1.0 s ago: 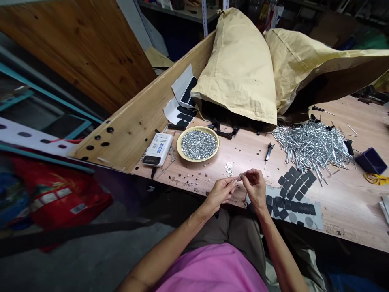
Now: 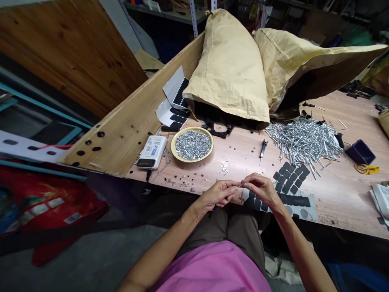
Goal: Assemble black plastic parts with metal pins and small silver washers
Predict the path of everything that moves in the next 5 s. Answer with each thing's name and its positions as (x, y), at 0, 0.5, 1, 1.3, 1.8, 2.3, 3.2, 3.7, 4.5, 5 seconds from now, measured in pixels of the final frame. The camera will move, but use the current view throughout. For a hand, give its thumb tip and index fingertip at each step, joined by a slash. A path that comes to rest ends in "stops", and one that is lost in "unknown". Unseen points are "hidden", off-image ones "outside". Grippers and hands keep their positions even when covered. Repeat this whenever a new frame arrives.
black plastic part with metal pin: (236, 187) (236, 185) (238, 185) (239, 184) (240, 185) (243, 185) (259, 202) (277, 224) (260, 224) (264, 233)
black plastic part with metal pin: (263, 149) (263, 149) (263, 149) (263, 149) (263, 149) (263, 149) (263, 149) (264, 149) (253, 165) (239, 169)
left hand: (241, 188)/(244, 186) (242, 185)/(244, 187) (245, 187)/(248, 185) (244, 186)/(247, 183) (246, 186)/(250, 186) (249, 186)/(251, 187) (267, 180)/(265, 182) (261, 159)/(263, 163) (262, 162)/(264, 161) (245, 168)/(247, 168)
right hand: (244, 184)/(240, 184) (244, 182)/(240, 183) (245, 182)/(243, 183) (247, 182)/(242, 182) (248, 181)/(245, 181) (249, 180)/(249, 183) (258, 191)/(253, 188) (277, 215)/(270, 221) (262, 218)/(257, 227) (257, 216)/(256, 225)

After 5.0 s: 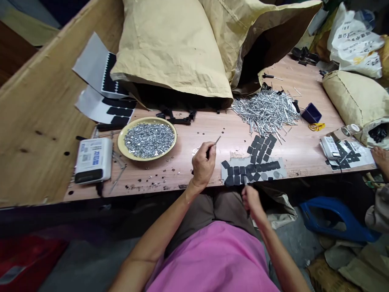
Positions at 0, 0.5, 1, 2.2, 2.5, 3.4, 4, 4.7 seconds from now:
black plastic part with metal pin: (247, 200) (236, 198) (258, 200) hidden hidden hidden hidden hidden
black plastic part with metal pin: (210, 151) (214, 155) (209, 163) (190, 174) (185, 168) (204, 163) (209, 164) (214, 162)
left hand: (216, 147)/(218, 147) (218, 151)/(221, 151) (217, 160)/(219, 156) (198, 169)/(201, 166) (193, 165)/(196, 163) (211, 163)/(214, 157) (214, 165)/(217, 158) (218, 164)/(221, 159)
right hand: (239, 188)/(239, 196) (234, 188)/(233, 195) (254, 197)/(252, 203) (231, 164)/(227, 163) (204, 146)/(199, 149) (212, 155)/(219, 152) (218, 159)/(216, 158) (222, 158)/(225, 155)

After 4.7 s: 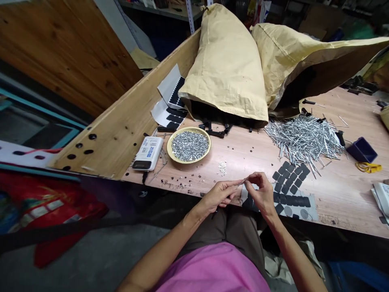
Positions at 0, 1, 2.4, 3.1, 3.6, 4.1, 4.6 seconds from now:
black plastic part with metal pin: (238, 184) (238, 188) (241, 177) (242, 184) (246, 185) (245, 183) (251, 187)
left hand: (242, 186)/(244, 181) (244, 188)/(248, 182) (247, 178)/(250, 175) (247, 185)/(250, 187) (251, 186)/(252, 187) (251, 183)/(252, 184) (254, 179)/(254, 178)
right hand: (246, 180)/(249, 178) (251, 189)/(246, 184) (250, 172)/(246, 172) (251, 180)/(249, 185) (257, 179)/(251, 178) (255, 177)/(250, 174) (256, 184)/(254, 185)

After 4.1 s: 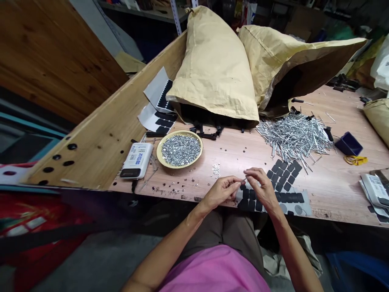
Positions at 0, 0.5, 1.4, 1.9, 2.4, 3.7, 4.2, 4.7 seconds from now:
black plastic part with metal pin: (238, 183) (244, 187) (268, 221) (266, 226) (238, 228) hidden hidden hidden
left hand: (243, 183)/(246, 184) (246, 178)/(247, 178) (222, 184)/(225, 178) (221, 183)/(223, 177) (221, 184)/(223, 177) (244, 200)/(247, 193) (260, 211)/(267, 202) (258, 210)/(265, 203)
right hand: (248, 176)/(243, 174) (249, 183)/(247, 184) (268, 219)/(264, 221) (260, 216)/(258, 225) (245, 212)/(245, 227) (281, 236)/(277, 235) (258, 216)/(261, 202) (265, 205)/(268, 192)

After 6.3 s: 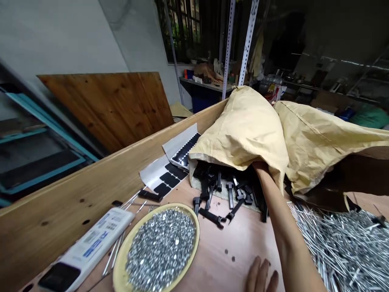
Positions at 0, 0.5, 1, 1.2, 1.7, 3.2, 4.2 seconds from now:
bunch of black plastic parts: hidden hidden (255, 233) (257, 249) (250, 269) outside outside
left hand: outside/(277, 272) (268, 286)/(264, 255) (251, 269)/(249, 248) (251, 281)/(257, 271) unknown

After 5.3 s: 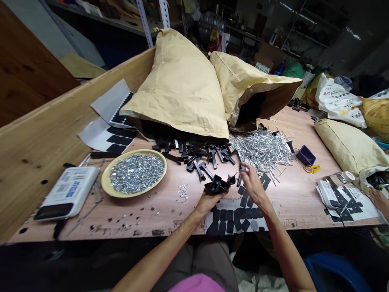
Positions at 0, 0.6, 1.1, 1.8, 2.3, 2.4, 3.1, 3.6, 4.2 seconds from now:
bunch of black plastic parts: (219, 185) (219, 180) (220, 176) (209, 170) (192, 173) (188, 165) (214, 178) (219, 184) (229, 184)
thin metal pin: hidden hidden (251, 159) (234, 154) (210, 179) (209, 173) (222, 165) (229, 174) (236, 174)
right hand: (244, 169)/(241, 163) (254, 163)/(252, 165) (251, 161)/(248, 161) (230, 168)/(227, 161) (209, 183)/(205, 186) (213, 181)/(210, 183) (224, 164)/(229, 159) (231, 172)/(229, 173) (236, 173)/(234, 173)

